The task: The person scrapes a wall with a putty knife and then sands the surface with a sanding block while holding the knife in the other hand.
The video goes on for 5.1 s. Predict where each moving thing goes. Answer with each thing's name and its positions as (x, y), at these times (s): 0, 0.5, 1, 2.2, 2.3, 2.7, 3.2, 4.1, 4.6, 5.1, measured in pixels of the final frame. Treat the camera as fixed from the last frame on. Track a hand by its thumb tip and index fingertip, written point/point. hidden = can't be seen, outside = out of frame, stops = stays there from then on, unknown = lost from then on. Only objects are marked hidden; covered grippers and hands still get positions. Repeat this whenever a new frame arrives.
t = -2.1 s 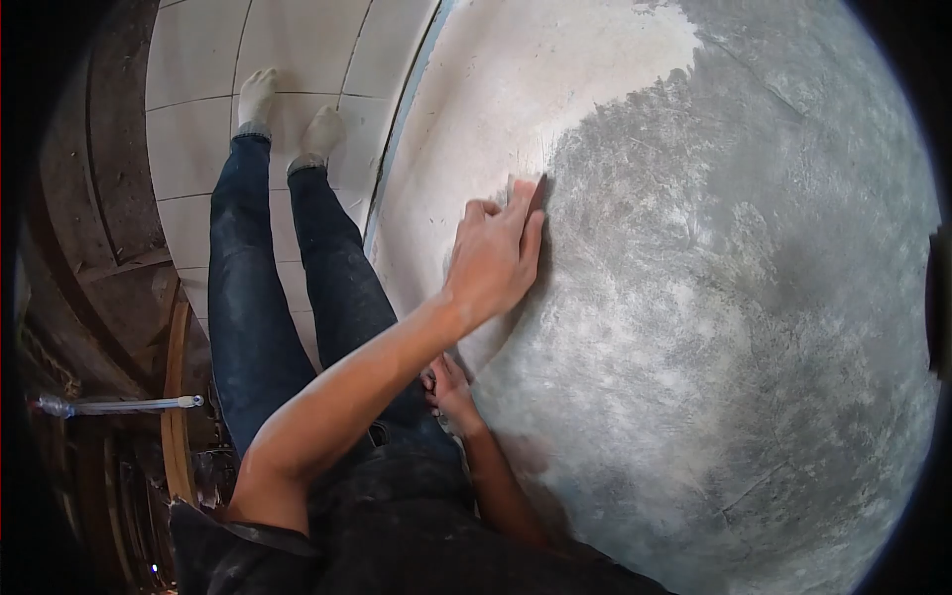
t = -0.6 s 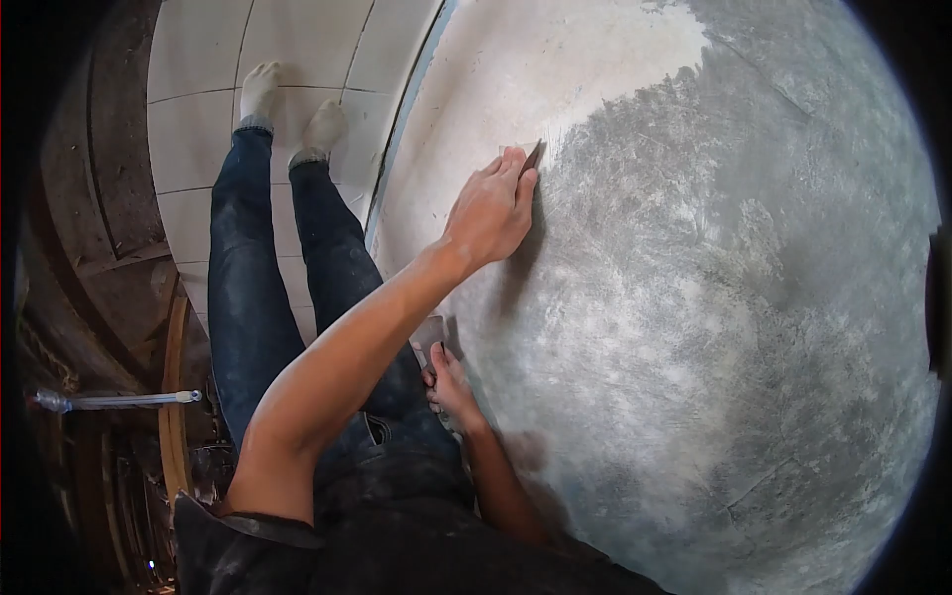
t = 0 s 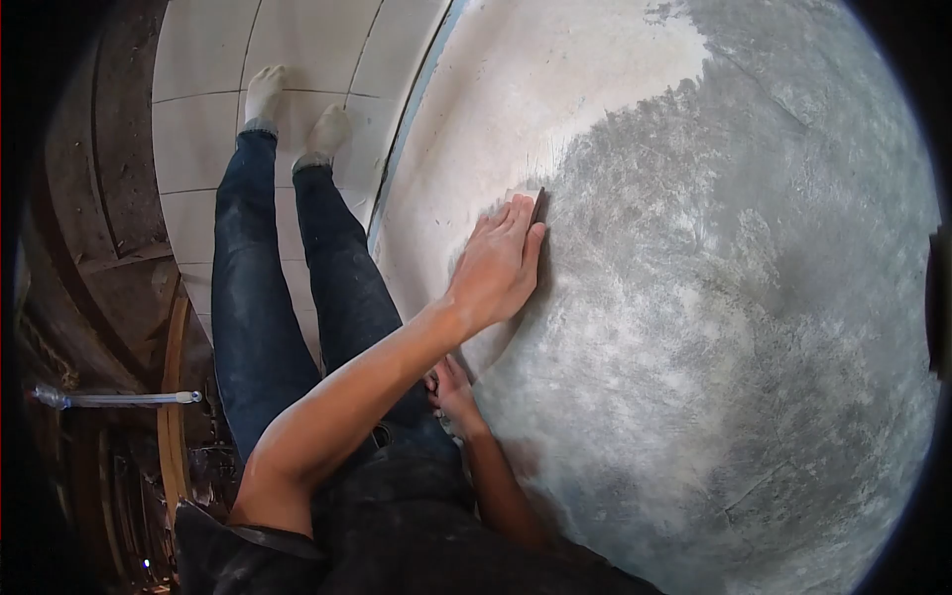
reddish-brown sandpaper sheet: (527, 205) (557, 185) (565, 156) (574, 185) (564, 152) (566, 163) (562, 149) (556, 146) (548, 162) (548, 176)
metal putty knife: (431, 379) (430, 382) (432, 363) (436, 363) (436, 363) (435, 366) (435, 356) (436, 355) (432, 359) (433, 370)
left hand: (538, 227)/(527, 201) (565, 205)/(547, 180) (571, 171)/(554, 147) (578, 210)/(560, 176) (571, 173)/(553, 145) (574, 183)/(552, 148) (572, 168)/(552, 134) (570, 164)/(549, 136) (559, 187)/(536, 155) (561, 202)/(540, 169)

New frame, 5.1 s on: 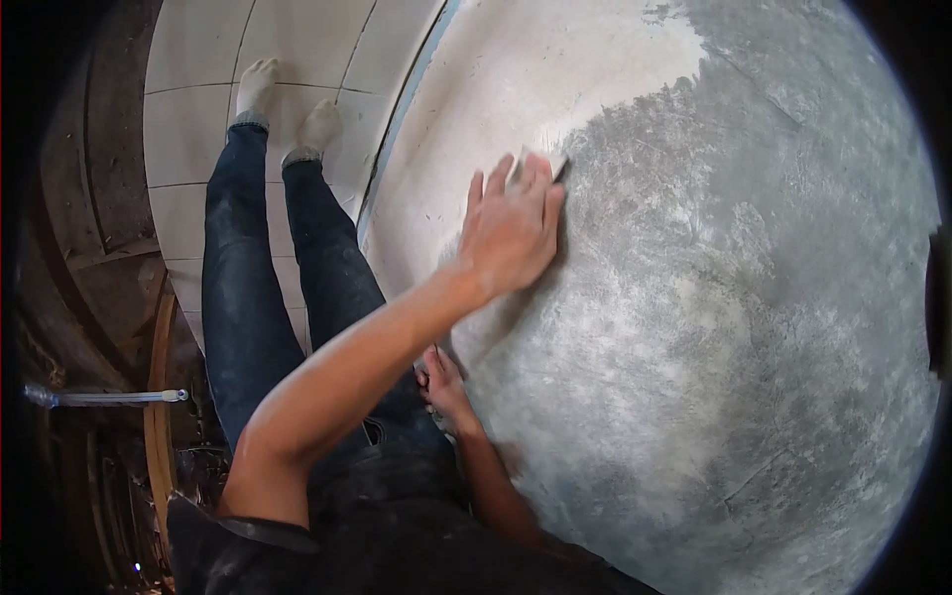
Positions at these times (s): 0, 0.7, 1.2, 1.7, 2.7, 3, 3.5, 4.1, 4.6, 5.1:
reddish-brown sandpaper sheet: (544, 170) (540, 145) (535, 147) (537, 175) (521, 177) (542, 170) (563, 172) (552, 132) (358, 176) (289, 199)
metal putty knife: (424, 366) (425, 351) (423, 348) (422, 370) (422, 365) (421, 373) (424, 379) (416, 348) (425, 254) (319, 169)
left hand: (557, 195)/(536, 163) (552, 167)/(537, 137) (549, 167)/(531, 142) (553, 196)/(533, 173) (531, 196)/(518, 178) (550, 185)/(534, 169) (569, 184)/(548, 161) (558, 142)/(546, 135) (334, 158)/(371, 168) (264, 189)/(306, 189)
right hand: (428, 346)/(415, 358) (430, 344)/(413, 358) (429, 344)/(412, 357) (431, 344)/(412, 354) (431, 342)/(414, 357) (430, 344)/(413, 359) (429, 345)/(411, 353) (421, 347)/(405, 354) (425, 266)/(417, 240) (312, 244)/(325, 174)

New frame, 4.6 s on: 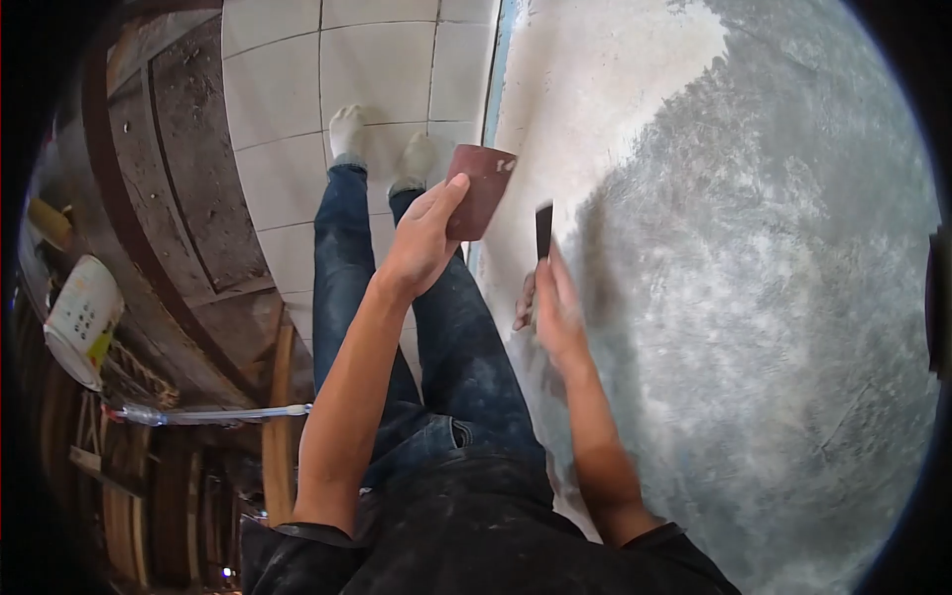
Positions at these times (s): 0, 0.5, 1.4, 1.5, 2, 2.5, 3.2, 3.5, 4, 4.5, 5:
reddish-brown sandpaper sheet: (478, 190) (427, 213) (376, 179) (369, 181) (369, 175) (347, 148) (615, 161) (615, 165) (622, 139) (614, 137) (607, 159)
metal putty knife: (543, 250) (451, 185) (443, 164) (460, 156) (428, 191) (463, 251) (534, 393) (542, 383) (553, 379) stops
left hand: (456, 178)/(486, 183) (406, 205)/(438, 204) (350, 158)/(386, 171) (349, 176)/(370, 186) (342, 208)/(374, 171) (338, 160)/(343, 151) (633, 182)/(623, 146) (638, 193)/(612, 148) (634, 160)/(611, 123) (636, 143)/(616, 125) (637, 167)/(615, 147)
right hand: (545, 259)/(534, 240) (454, 243)/(458, 188) (450, 200)/(455, 153) (472, 185)/(457, 156) (449, 188)/(425, 178) (478, 261)/(461, 250) (541, 392)/(526, 418) (549, 379)/(537, 408) (561, 363)/(546, 398) stops

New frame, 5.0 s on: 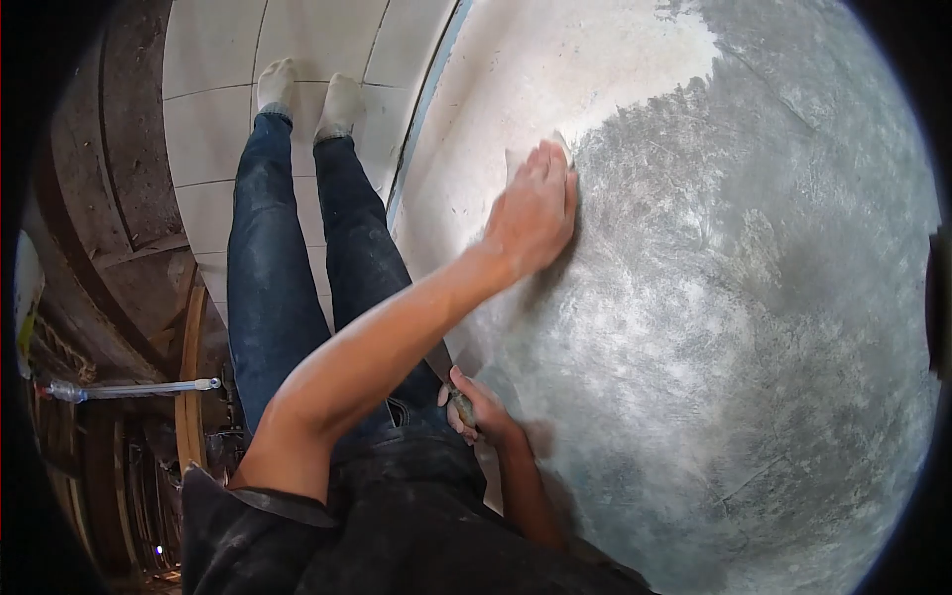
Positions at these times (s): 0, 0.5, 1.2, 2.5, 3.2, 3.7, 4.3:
reddish-brown sandpaper sheet: (538, 161) (548, 184) (577, 161) (549, 167) (546, 180) (538, 148) (541, 184)
left hand: (570, 175)/(550, 147) (580, 198)/(563, 165) (612, 180)/(593, 161) (580, 185)/(560, 155) (579, 203)/(562, 172) (565, 159)/(546, 137) (574, 206)/(553, 176)

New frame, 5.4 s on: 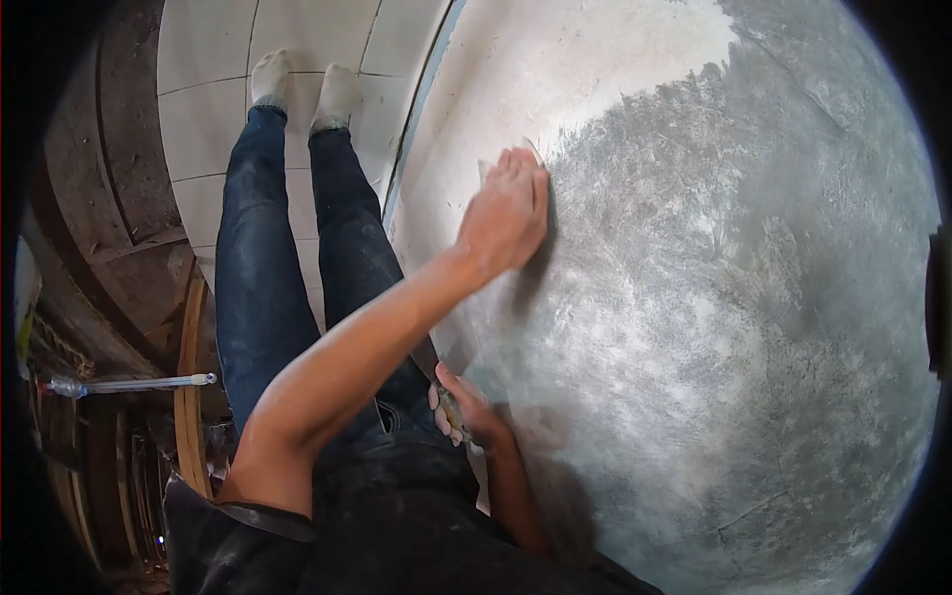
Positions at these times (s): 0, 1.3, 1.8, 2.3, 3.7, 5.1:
reddish-brown sandpaper sheet: (513, 164) (520, 169) (515, 148) (513, 143) (551, 155) (521, 144)
left hand: (541, 174)/(524, 153) (548, 182)/(531, 157) (548, 156)/(528, 137) (544, 150)/(533, 141) (580, 183)/(559, 145) (551, 157)/(531, 132)

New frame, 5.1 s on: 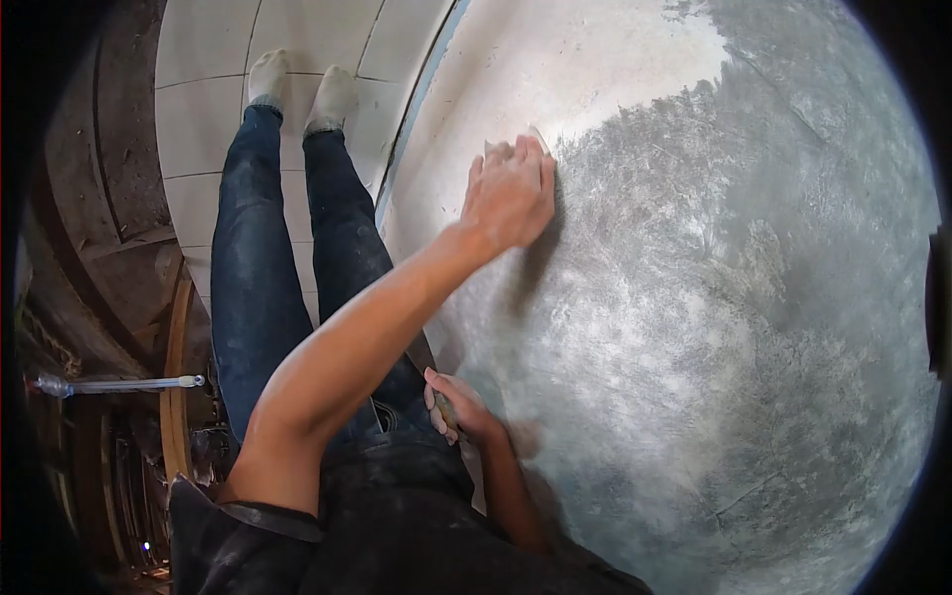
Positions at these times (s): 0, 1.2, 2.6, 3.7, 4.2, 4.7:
reddish-brown sandpaper sheet: (521, 150) (535, 150) (527, 173) (544, 165) (545, 138) (546, 140)
left hand: (549, 164)/(529, 140) (555, 166)/(543, 150) (547, 190)/(532, 167) (570, 182)/(547, 158) (557, 149)/(541, 151) (564, 152)/(545, 155)

